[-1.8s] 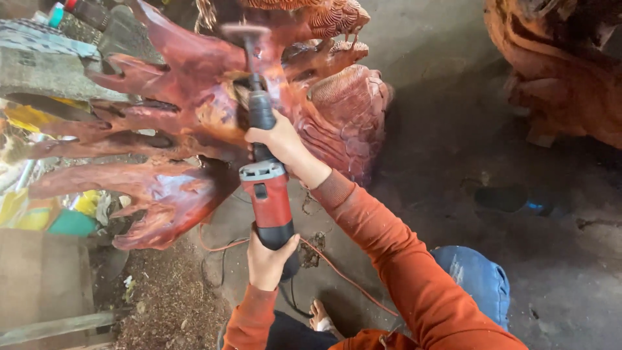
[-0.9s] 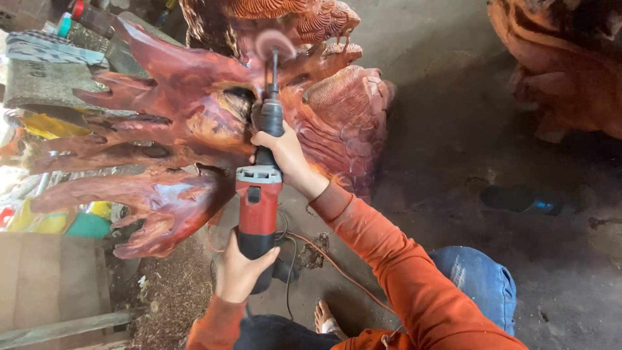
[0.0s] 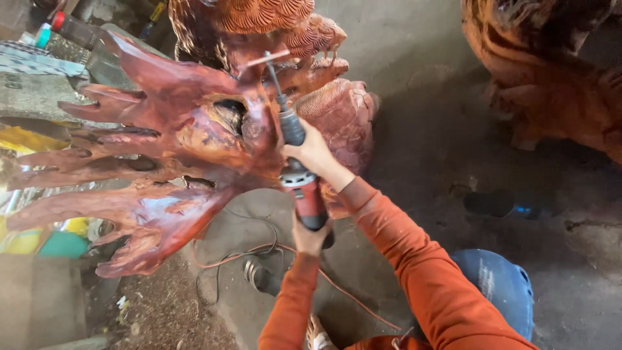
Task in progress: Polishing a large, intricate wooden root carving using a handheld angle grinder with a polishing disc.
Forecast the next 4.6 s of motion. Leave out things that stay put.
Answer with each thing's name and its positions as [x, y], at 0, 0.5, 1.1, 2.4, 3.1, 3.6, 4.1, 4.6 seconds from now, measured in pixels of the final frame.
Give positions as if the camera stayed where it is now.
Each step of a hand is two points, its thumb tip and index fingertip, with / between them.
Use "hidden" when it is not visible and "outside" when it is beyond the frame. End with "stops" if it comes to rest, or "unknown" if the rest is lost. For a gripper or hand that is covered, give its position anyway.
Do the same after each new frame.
red and black grinder with polishing disc: [298, 177] [319, 158] [344, 158] [319, 178] [314, 183] [313, 183] [315, 189] [322, 186]
left hand: [333, 220]/[304, 204] [351, 202]/[328, 187] [363, 208]/[330, 188] [354, 224]/[330, 207] [355, 227]/[332, 213] [352, 228]/[329, 213] [350, 231]/[326, 217] [359, 226]/[335, 211]
right hand: [275, 154]/[279, 135] [304, 127]/[308, 114] [331, 126]/[341, 116] [298, 156]/[305, 142] [296, 156]/[298, 142] [293, 159]/[298, 148] [296, 167]/[302, 156] [307, 165]/[309, 153]

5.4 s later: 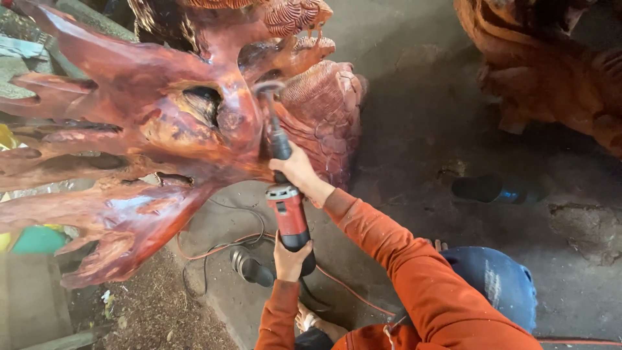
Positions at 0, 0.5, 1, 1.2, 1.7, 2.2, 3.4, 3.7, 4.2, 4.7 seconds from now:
red and black grinder with polishing disc: [283, 192] [287, 199] [286, 196] [282, 194] [254, 187] [258, 168] [266, 165] [278, 180] [286, 174] [292, 170]
left hand: [314, 240]/[292, 229] [308, 255]/[290, 240] [307, 252]/[292, 239] [302, 251]/[287, 237] [264, 262]/[249, 243] [247, 254]/[225, 228] [265, 245]/[241, 222] [307, 235]/[284, 221] [317, 225]/[293, 212] [327, 219]/[302, 207]
right hand: [267, 167]/[273, 156] [281, 173]/[285, 164] [279, 171]/[283, 164] [276, 167]/[279, 160] [253, 157]/[258, 148] [262, 137]/[267, 135] [265, 131]/[274, 127] [258, 150]/[265, 137] [271, 144]/[275, 131] [273, 143]/[277, 132]

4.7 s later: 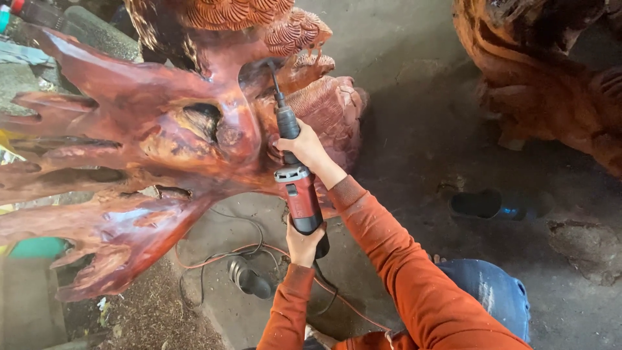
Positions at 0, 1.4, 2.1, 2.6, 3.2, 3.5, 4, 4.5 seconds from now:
red and black grinder with polishing disc: [293, 173] [285, 169] [296, 160] [304, 156] [285, 155] [286, 153] [277, 158] [277, 172]
left hand: [326, 222]/[302, 210] [320, 207]/[291, 193] [336, 203]/[305, 187] [333, 205]/[309, 188] [319, 200]/[292, 183] [321, 192]/[290, 176] [319, 191]/[293, 177] [334, 205]/[307, 190]
right hand: [274, 147]/[278, 136] [264, 142]/[266, 126] [278, 128]/[281, 114] [286, 122]/[291, 108] [259, 125]/[267, 110] [263, 133]/[268, 111] [253, 133]/[253, 112] [245, 142]/[243, 119]

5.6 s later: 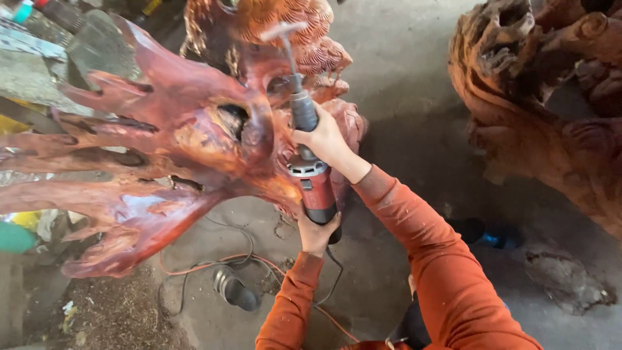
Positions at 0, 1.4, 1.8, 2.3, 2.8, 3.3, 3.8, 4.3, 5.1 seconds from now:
red and black grinder with polishing disc: [308, 167] [293, 157] [291, 162] [291, 161] [237, 114] outside [47, 47] [64, 80] [136, 110]
left hand: [339, 213]/[315, 196] [328, 208]/[302, 189] [329, 210]/[303, 192] [325, 211]/[304, 193] [284, 201]/[265, 176] [26, 76]/[103, 85] outside/[107, 195] outside/[112, 213] [155, 138]/[200, 181]
right hand: [285, 139]/[292, 121] [270, 124]/[276, 106] [269, 129]/[272, 110] [265, 132]/[271, 113] [193, 44]/[203, 23] outside outside [40, 31]/[77, 18] [99, 84]/[118, 76]

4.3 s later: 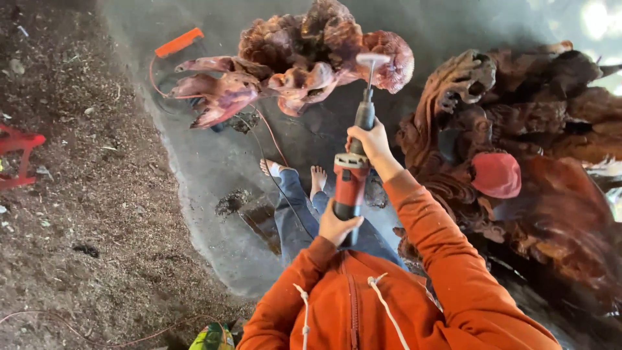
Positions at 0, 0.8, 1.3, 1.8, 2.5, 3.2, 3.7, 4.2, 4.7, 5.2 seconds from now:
red and black grinder with polishing disc: [352, 162] [345, 154] [348, 158] [343, 149] [350, 142] [370, 129] [367, 139] [363, 144] [315, 163] [245, 139]
left hand: [365, 218]/[347, 202] [368, 199]/[353, 189] [369, 204]/[354, 193] [363, 195]/[348, 182] [372, 189]/[356, 178] [397, 174]/[378, 165] [396, 181]/[377, 174] [386, 189]/[368, 179] [321, 223]/[300, 199] [254, 205]/[234, 185]
right hand: [349, 131]/[357, 124] [335, 127]/[339, 122] [340, 132]/[344, 126] [334, 119]/[339, 111] [340, 115]/[344, 108] [359, 102]/[363, 96] [355, 112]/[358, 107] [354, 117]/[359, 112] [315, 125]/[320, 126] [242, 99]/[250, 101]

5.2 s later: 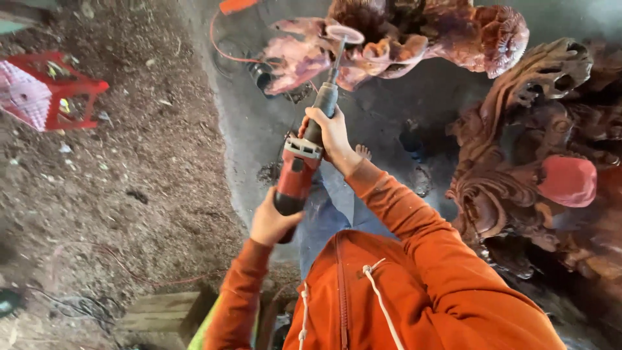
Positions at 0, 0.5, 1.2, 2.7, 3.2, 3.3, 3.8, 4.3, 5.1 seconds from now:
red and black grinder with polishing disc: [303, 149] [280, 125] [286, 136] [288, 157] [292, 149] [295, 148] [293, 150] [297, 150] [338, 166]
left hand: [303, 217]/[284, 192] [247, 190]/[235, 159] [257, 194]/[243, 165] [283, 214]/[270, 195] [281, 207]/[266, 189] [286, 204]/[272, 185] [284, 206]/[271, 188] [285, 206]/[272, 185] [357, 206]/[343, 197]
right hand: [308, 110]/[315, 111] [299, 94]/[301, 99] [306, 108]/[308, 112] [296, 127]/[302, 127] [301, 123]/[307, 124] [303, 121]/[308, 123] [303, 124]/[308, 126] [309, 123]/[314, 126] [329, 141]/[335, 137]

